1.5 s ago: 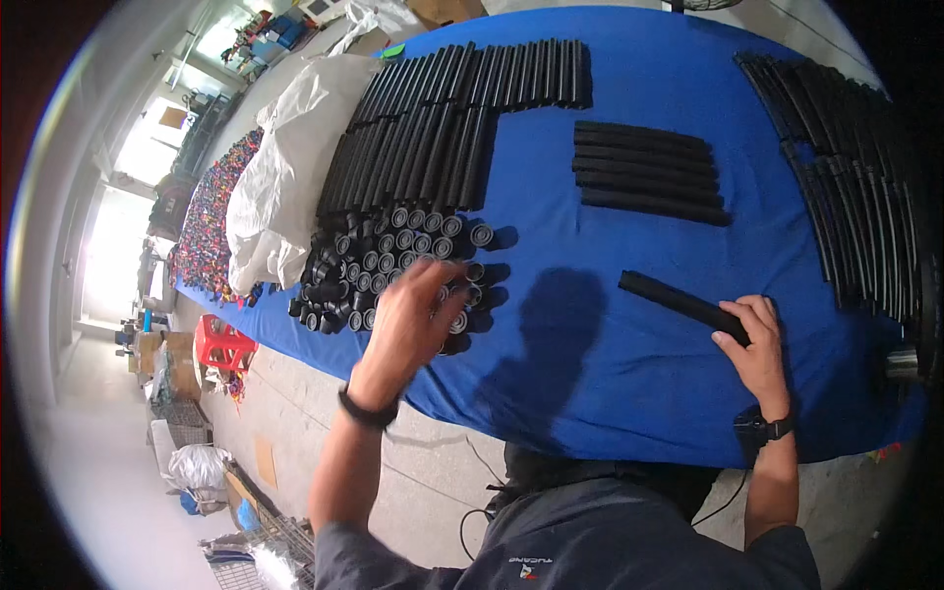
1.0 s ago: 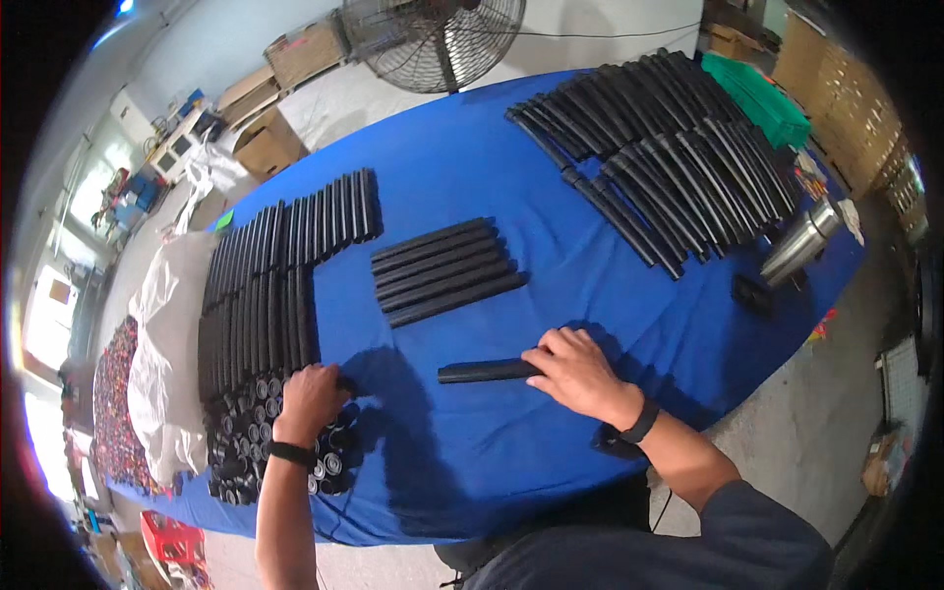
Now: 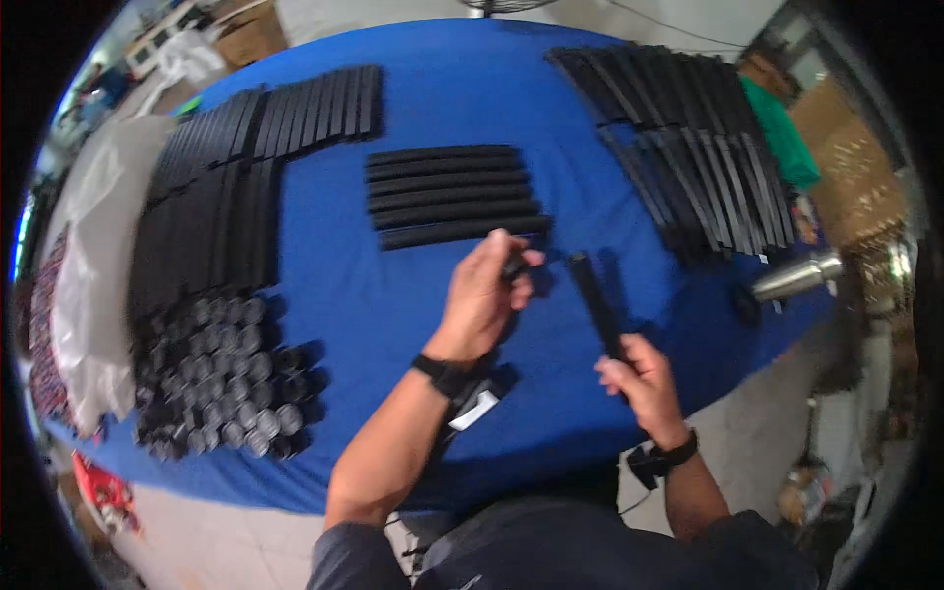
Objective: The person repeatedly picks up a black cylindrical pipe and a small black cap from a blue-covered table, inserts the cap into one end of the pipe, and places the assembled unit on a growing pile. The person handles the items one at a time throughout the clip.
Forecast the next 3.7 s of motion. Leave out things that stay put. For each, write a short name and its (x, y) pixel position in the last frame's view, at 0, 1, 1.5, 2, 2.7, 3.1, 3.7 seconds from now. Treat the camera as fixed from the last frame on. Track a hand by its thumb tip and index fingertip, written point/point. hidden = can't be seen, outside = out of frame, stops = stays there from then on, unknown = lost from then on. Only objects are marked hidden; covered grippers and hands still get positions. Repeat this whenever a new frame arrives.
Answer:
black cylindrical pipe: (600, 317) (589, 359) (645, 310) (591, 324) (626, 313) (596, 347) (592, 334)
small black cap: (512, 267) (534, 354) (550, 346) (544, 360) (517, 288) (505, 289) (491, 278)
left hand: (494, 230)/(523, 243) (554, 360)/(594, 336) (569, 319)/(581, 284) (569, 344)/(588, 303) (507, 257)/(525, 245) (474, 254)/(523, 276) (456, 239)/(502, 244)
right hand: (607, 363)/(603, 349) (594, 372)/(596, 341) (676, 305)/(658, 300) (615, 332)/(631, 304) (617, 357)/(617, 334) (607, 385)/(607, 369) (609, 376)/(601, 363)

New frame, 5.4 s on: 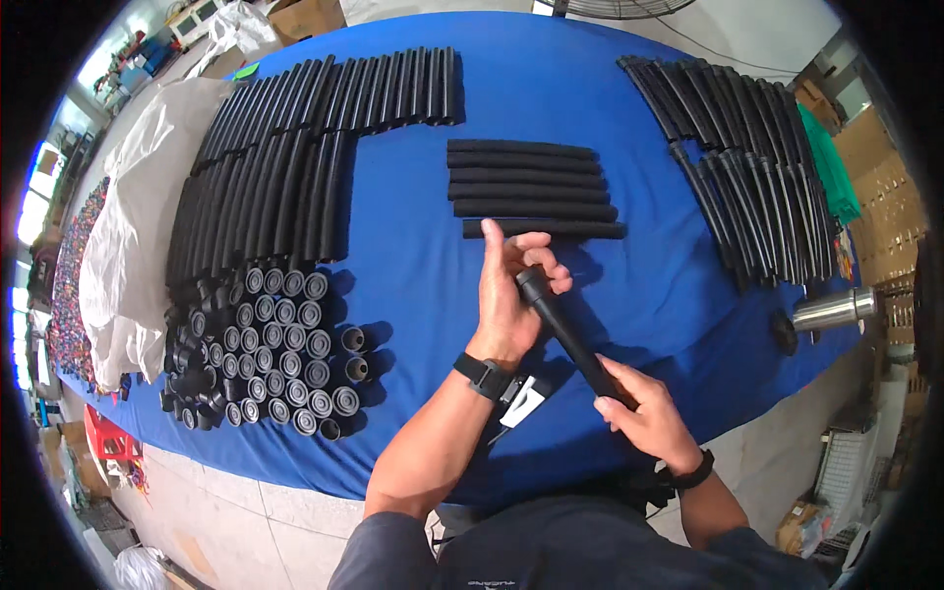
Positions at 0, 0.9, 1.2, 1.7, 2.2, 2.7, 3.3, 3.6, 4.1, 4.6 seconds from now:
black cylindrical pipe: (578, 348) (577, 347) (582, 356) (585, 353) (583, 347) (571, 358) (566, 357) (577, 380) (601, 369) (591, 367)
left hand: (478, 221)/(544, 238) (503, 226)/(544, 259) (510, 221)/(544, 258) (515, 218)/(543, 256) (507, 227)/(539, 261) (523, 237)/(542, 264) (520, 237)/(534, 265) (496, 237)/(524, 262) (567, 269)/(560, 284) (557, 264)/(552, 278)
right hand: (602, 400)/(600, 352) (597, 410)/(597, 354) (617, 402)/(592, 367) (612, 399)/(596, 367) (592, 410)/(611, 361) (582, 413)/(587, 380) (574, 414)/(583, 385) (599, 409)/(566, 399) (629, 397)/(595, 380) (611, 413)/(582, 390)

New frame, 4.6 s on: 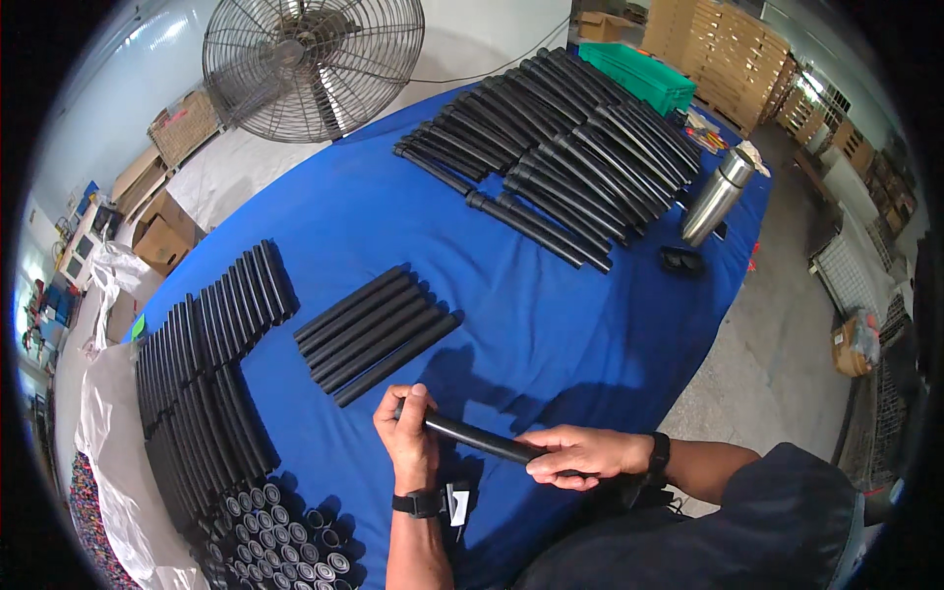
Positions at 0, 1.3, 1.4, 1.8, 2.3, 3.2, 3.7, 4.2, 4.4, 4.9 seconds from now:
black cylindrical pipe: (494, 444) (488, 435) (487, 435) (485, 436) (504, 444) (563, 79) (554, 93) (553, 89) hidden hidden
small black cap: (407, 412) (411, 411) (410, 412) (405, 414) (410, 411) (500, 128) (523, 69) (528, 66) hidden hidden
left hand: (415, 385)/(421, 397) (412, 382)/(420, 394) (410, 384)/(420, 394) (409, 385)/(416, 395) (414, 392)/(419, 397) (435, 414)/(452, 390) (443, 412)/(454, 393) (463, 400)/(473, 392) (463, 397)/(480, 417) (484, 428)/(480, 433)
right hand: (530, 471)/(504, 462) (525, 458)/(543, 464) (524, 459)/(540, 465) (524, 455)/(528, 465) (534, 440)/(533, 471) (558, 93)/(571, 88) (549, 114)/(565, 111) (552, 97)/(561, 88) (503, 177)/(497, 158) (464, 370)/(426, 347)

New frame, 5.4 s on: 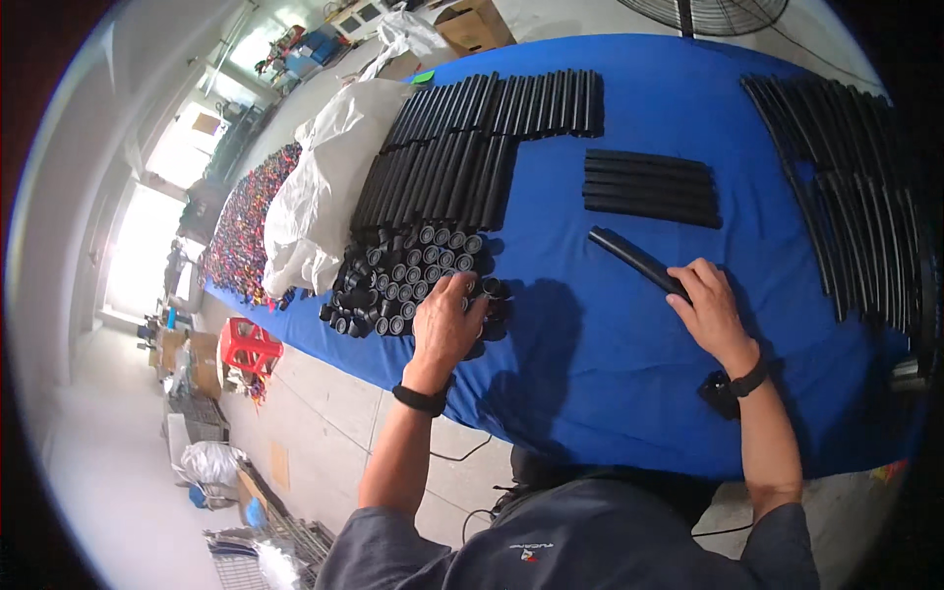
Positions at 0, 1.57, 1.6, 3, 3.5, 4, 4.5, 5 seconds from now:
black cylindrical pipe: (646, 267) (732, 310) (733, 312) (739, 306) (722, 323) (718, 317) (732, 313) (728, 351)
small black cap: (490, 288) (665, 265) (666, 268) (659, 317) (673, 319) (662, 332) (668, 306) (657, 268)
left hand: (484, 298)/(475, 279) (676, 272)/(666, 260) (679, 274)/(668, 261) (679, 289)/(704, 293) (695, 336)/(724, 298) (691, 320)/(720, 296) (673, 274)/(698, 253) (640, 234)/(665, 249)
right hand: (675, 298)/(674, 273) (745, 339)/(759, 320) (745, 339)/(759, 321) (725, 340)/(737, 313) (754, 323)/(736, 323) (735, 344)/(750, 314) (727, 358)/(745, 337) (724, 380)/(732, 366)

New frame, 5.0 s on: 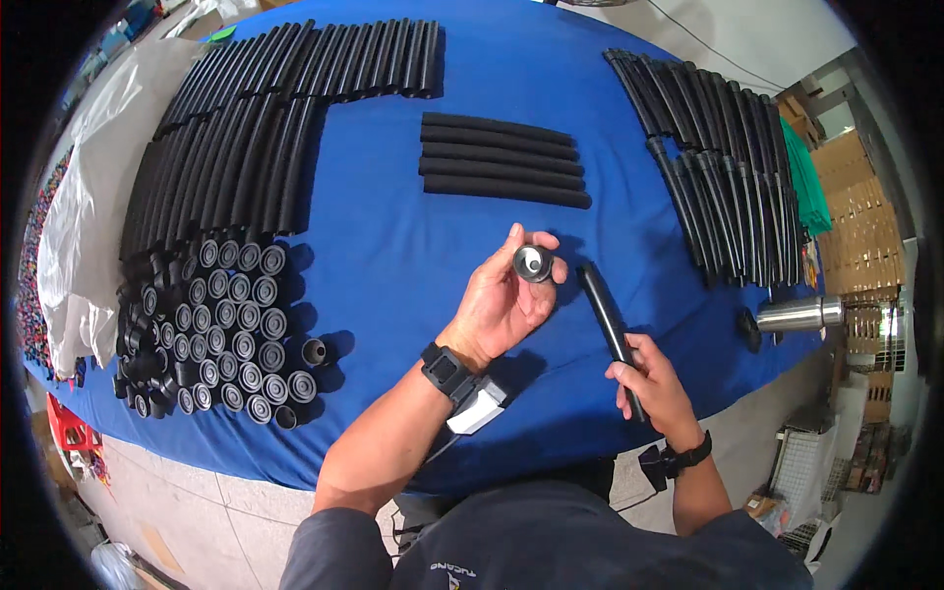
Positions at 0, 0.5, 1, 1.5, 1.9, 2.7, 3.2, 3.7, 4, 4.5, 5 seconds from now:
black cylindrical pipe: (615, 339) (587, 340) (540, 333) (526, 323) (527, 322) (543, 335) (526, 338) (522, 334) (529, 327) (519, 349) (531, 336)
small black cap: (533, 264) (507, 250) (493, 248) (485, 248) (484, 247) (486, 270) (479, 266) (475, 267) (475, 267) (463, 276) (482, 269)
left hand: (509, 223)/(548, 243) (484, 211)/(522, 214) (451, 204)/(507, 227) (452, 207)/(496, 236) (451, 207)/(496, 238) (421, 198)/(495, 219) (435, 206)/(486, 237) (441, 207)/(483, 240) (433, 195)/(480, 224) (431, 207)/(465, 244) (453, 199)/(491, 225)
right hand: (615, 368)/(616, 350) (608, 375)/(588, 356) (565, 370)/(543, 344) (547, 376)/(542, 331) (545, 375)/(550, 326) (561, 396)/(569, 332) (540, 403)/(553, 335) (540, 402)/(552, 336) (542, 390)/(555, 328) (538, 409)/(527, 354) (543, 388)/(563, 331)

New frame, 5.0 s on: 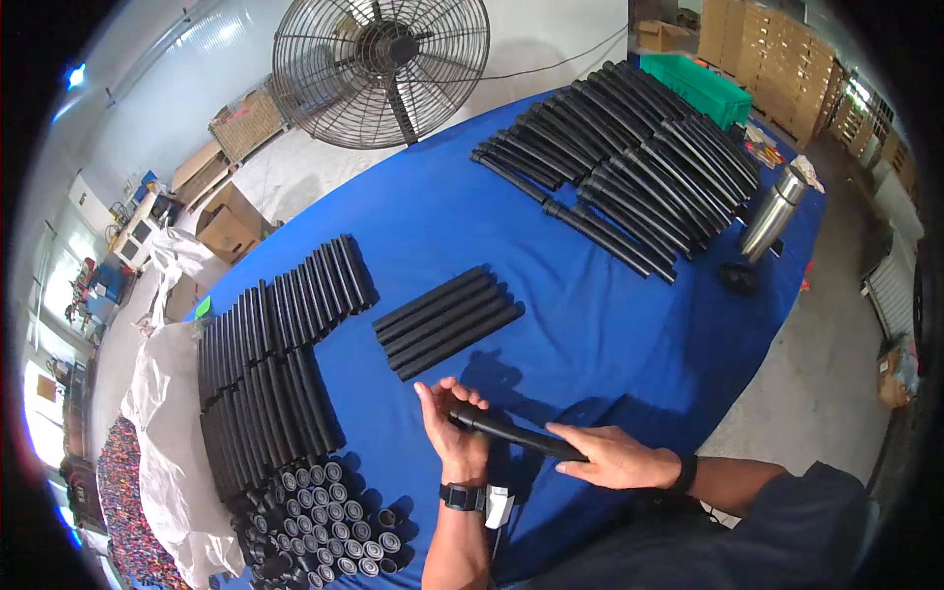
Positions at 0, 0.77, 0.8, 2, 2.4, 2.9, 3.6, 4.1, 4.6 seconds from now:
black cylindrical pipe: (524, 438) (530, 447) (531, 450) (528, 436) (525, 434) (553, 432) (554, 434) (578, 294) (617, 90)
small black cap: (462, 414) (466, 410) (467, 413) (470, 401) (468, 398) (485, 396) (465, 401) (502, 262) (585, 68)
left hand: (414, 382)/(450, 382) (430, 379)/(460, 383) (432, 378)/(461, 384) (432, 373)/(464, 374) (435, 369)/(464, 372) (493, 372)/(497, 381) (482, 384)/(479, 388) (476, 393)/(481, 362) (499, 404)/(500, 387)
right hand: (559, 467)/(550, 418) (567, 478)/(549, 457) (569, 477)/(549, 460) (577, 460)/(552, 457) (574, 464)/(554, 456) (595, 438)/(569, 451) (595, 438)/(577, 463) (619, 333)/(628, 317) (630, 113)/(642, 108)

